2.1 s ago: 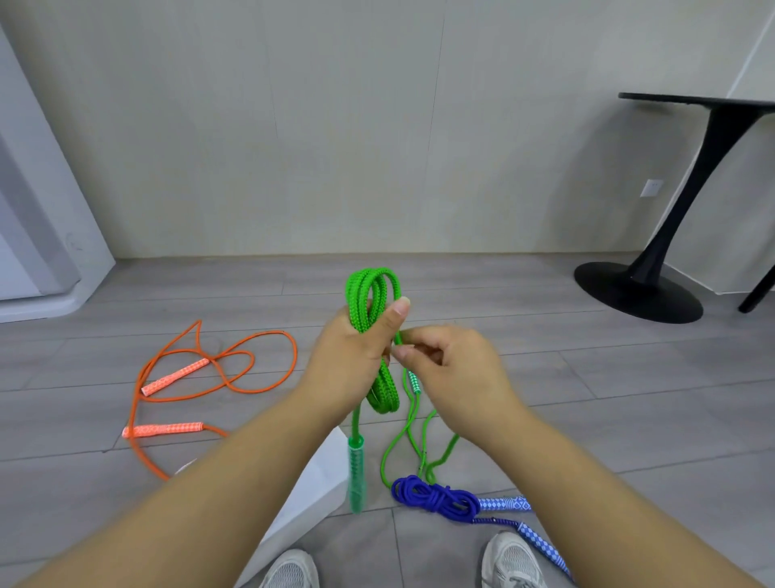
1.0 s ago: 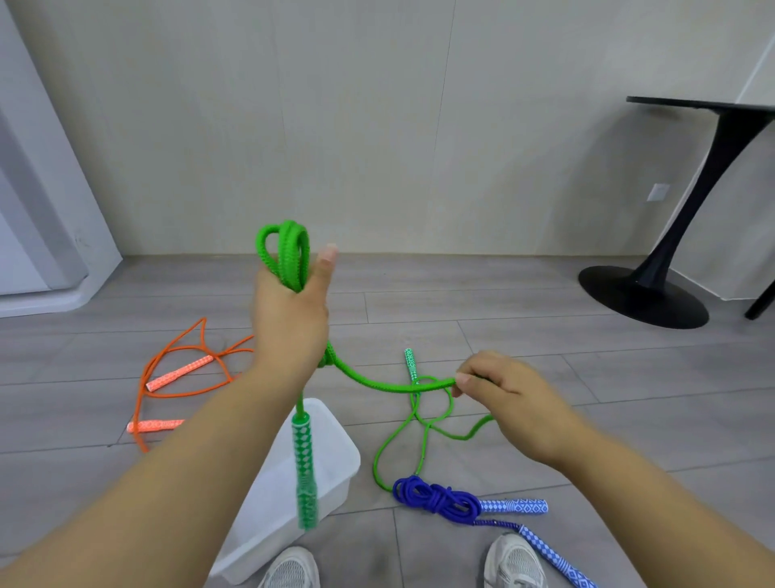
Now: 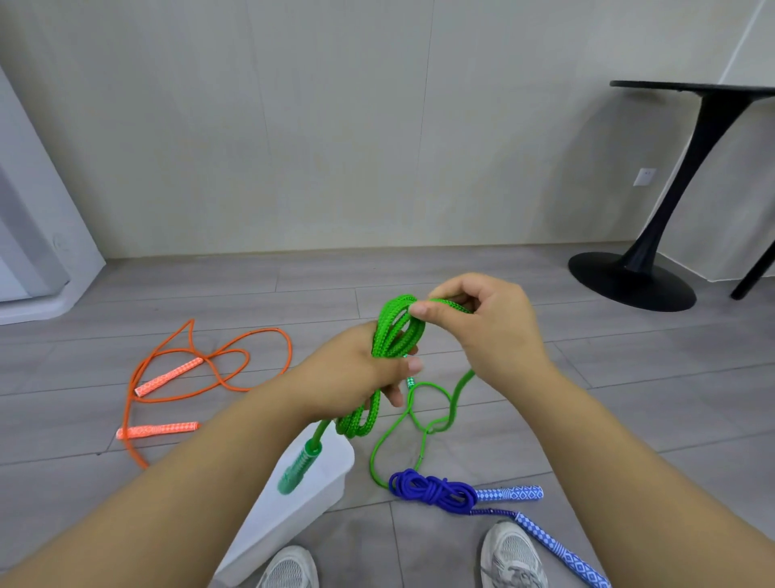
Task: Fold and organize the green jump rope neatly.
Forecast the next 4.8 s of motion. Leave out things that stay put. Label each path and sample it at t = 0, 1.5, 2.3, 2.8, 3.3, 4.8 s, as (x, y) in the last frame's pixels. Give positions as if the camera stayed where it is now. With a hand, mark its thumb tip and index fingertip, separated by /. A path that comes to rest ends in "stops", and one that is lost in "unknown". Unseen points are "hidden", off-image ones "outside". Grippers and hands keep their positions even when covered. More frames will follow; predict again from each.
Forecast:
green jump rope: (385, 348) (339, 328) (303, 315) (328, 312) (373, 356) (359, 335)
left hand: (423, 361)/(414, 359) (354, 273)/(364, 285) (309, 257)/(308, 277) (375, 263)/(342, 309) (441, 394)/(407, 374) (382, 286)/(386, 313)
right hand: (407, 304)/(425, 307) (384, 376)/(363, 368) (420, 384)/(441, 408) (388, 348)/(390, 364) (386, 326)/(415, 318) (371, 336)/(376, 350)

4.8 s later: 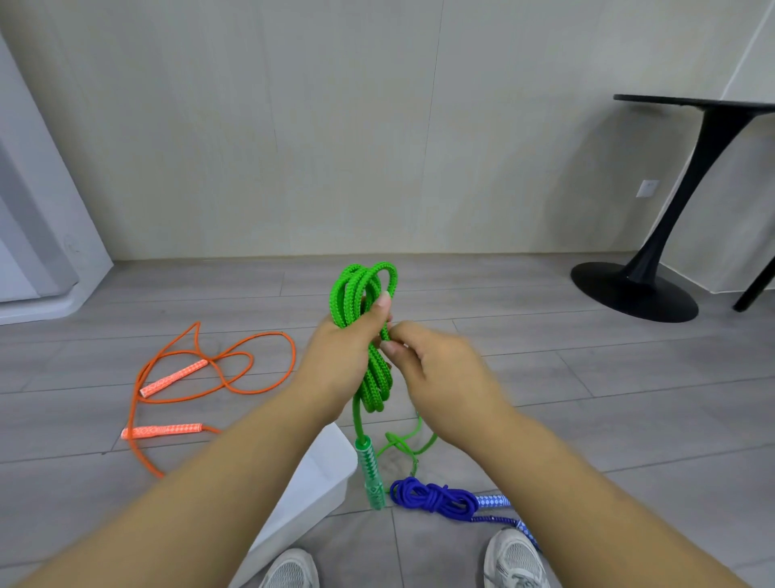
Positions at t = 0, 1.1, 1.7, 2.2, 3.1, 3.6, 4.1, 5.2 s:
green jump rope: (369, 339) (251, 306) (368, 349) (386, 363) (363, 349) (369, 342) (331, 319) (298, 310)
left hand: (392, 292)/(395, 318) (236, 246)/(235, 277) (389, 305)/(381, 351) (420, 378)/(399, 381) (394, 305)/(386, 340) (385, 298)/(390, 307) (335, 275)/(331, 292) (323, 279)/(296, 271)
right hand: (381, 340)/(385, 354) (444, 363)/(484, 396) (416, 330)/(419, 353) (422, 320)/(445, 346) (433, 324)/(427, 347) (389, 353)/(418, 389) (406, 364)/(429, 397) (419, 375)/(419, 397)

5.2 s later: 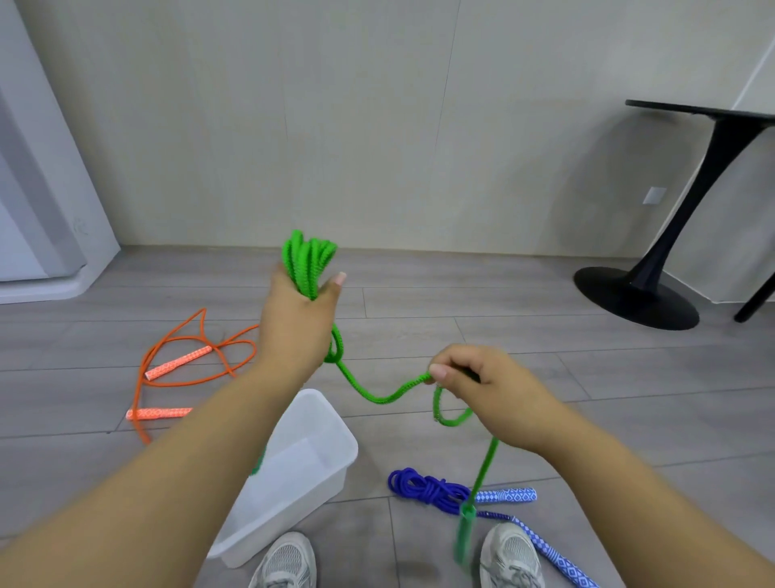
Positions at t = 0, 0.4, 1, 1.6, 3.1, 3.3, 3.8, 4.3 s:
green jump rope: (312, 297) (392, 351) (376, 352) (340, 341) (372, 320) (391, 326) (386, 320) (323, 293)
left hand: (337, 268)/(310, 260) (422, 286)/(420, 324) (413, 349)/(388, 358) (375, 312)/(360, 329) (409, 308)/(391, 309) (418, 311)/(413, 307) (402, 287)/(407, 310) (343, 266)/(327, 268)
right hand: (427, 365)/(426, 386) (418, 300)/(419, 327) (429, 347)/(425, 349) (471, 366)/(471, 360) (429, 318)/(421, 327) (412, 318)/(416, 347) (405, 333)/(419, 365) (452, 381)/(464, 411)

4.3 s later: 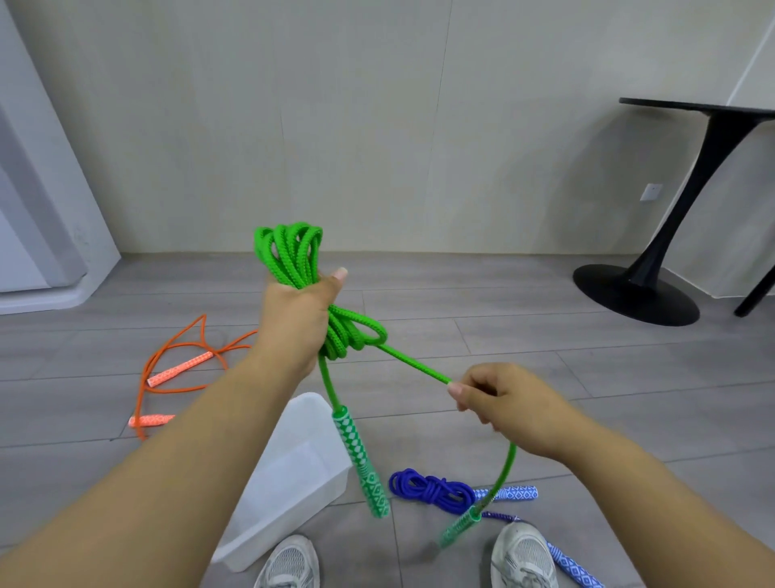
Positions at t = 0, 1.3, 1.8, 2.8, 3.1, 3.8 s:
green jump rope: (317, 297) (392, 346) (353, 345) (386, 341) (386, 335) (341, 320)
left hand: (337, 270)/(322, 273) (425, 366)/(420, 339) (384, 328)/(369, 326) (414, 312)/(414, 312) (404, 304)/(410, 315) (364, 290)/(338, 283)
right hand: (447, 382)/(460, 411) (414, 328)/(406, 348) (465, 334)/(463, 336) (413, 330)/(408, 342) (400, 338)/(420, 365) (445, 389)/(443, 395)

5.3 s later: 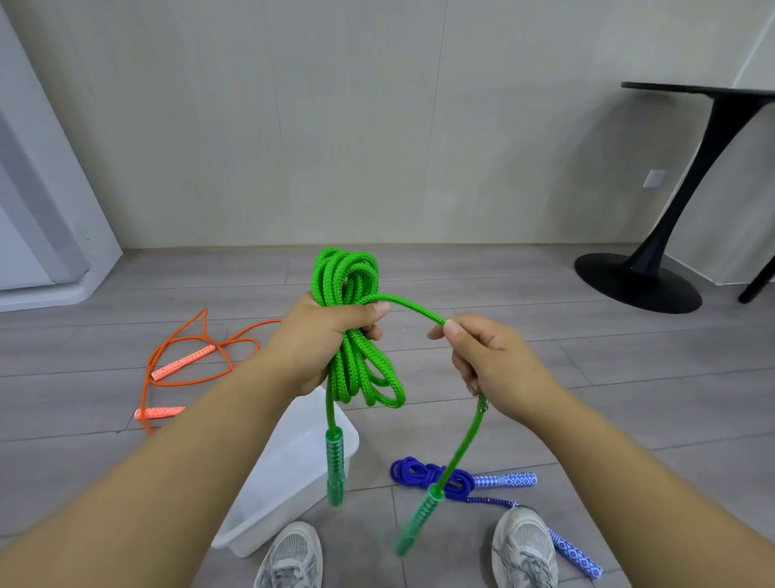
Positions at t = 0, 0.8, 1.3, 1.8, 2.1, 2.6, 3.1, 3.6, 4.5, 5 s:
green jump rope: (351, 333) (378, 318) (393, 326) (397, 321) (403, 319) (443, 312) (468, 333) (418, 401) (494, 307) (459, 328)
left hand: (384, 310)/(377, 309) (415, 292)/(407, 305) (441, 303)/(441, 318) (435, 290)/(439, 311) (438, 289)/(438, 310) (422, 313)/(420, 321) (435, 341)/(424, 343) (434, 355)/(428, 349) (432, 331)/(443, 349) (445, 357)/(433, 369)
right hand: (444, 321)/(429, 337) (428, 321)/(427, 344) (373, 371)/(384, 320) (378, 365)/(374, 347) (388, 353)/(388, 345) (426, 324)/(442, 335) (463, 349)/(469, 351) (418, 434)/(422, 420) (473, 320)/(509, 296) (448, 338)/(466, 300)

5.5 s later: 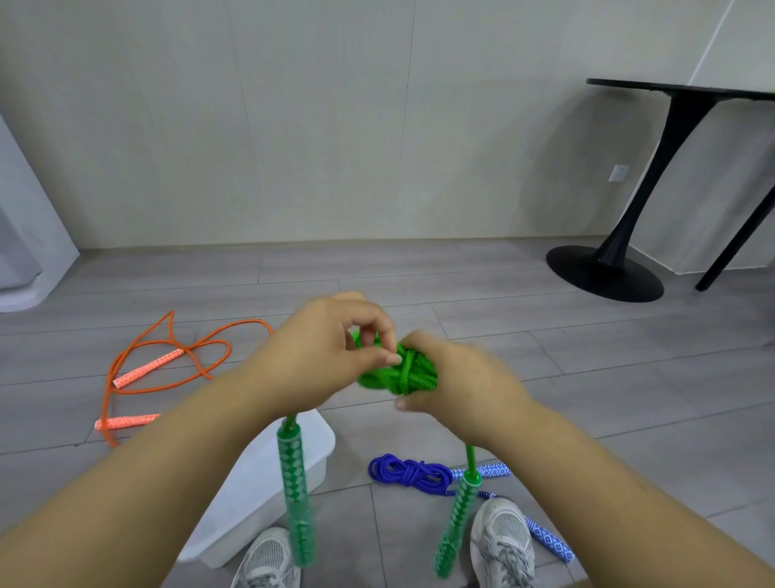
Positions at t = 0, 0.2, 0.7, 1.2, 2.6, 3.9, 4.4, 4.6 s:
green jump rope: (404, 371) (400, 371) (426, 323) (403, 323) (359, 276) (382, 302) (396, 304) (400, 307)
left hand: (398, 358)/(395, 356) (402, 343)/(397, 319) (419, 340)/(407, 331) (420, 306)/(403, 339) (357, 260)/(360, 276) (408, 339)/(405, 308) (405, 338)/(416, 298) (398, 353)/(416, 309)
right hand: (387, 396)/(396, 348) (380, 392)/(389, 344) (395, 343)/(405, 304) (380, 361)/(416, 276) (346, 398)/(361, 400) (412, 319)/(402, 317) (400, 324)/(395, 312) (401, 319)/(397, 315)

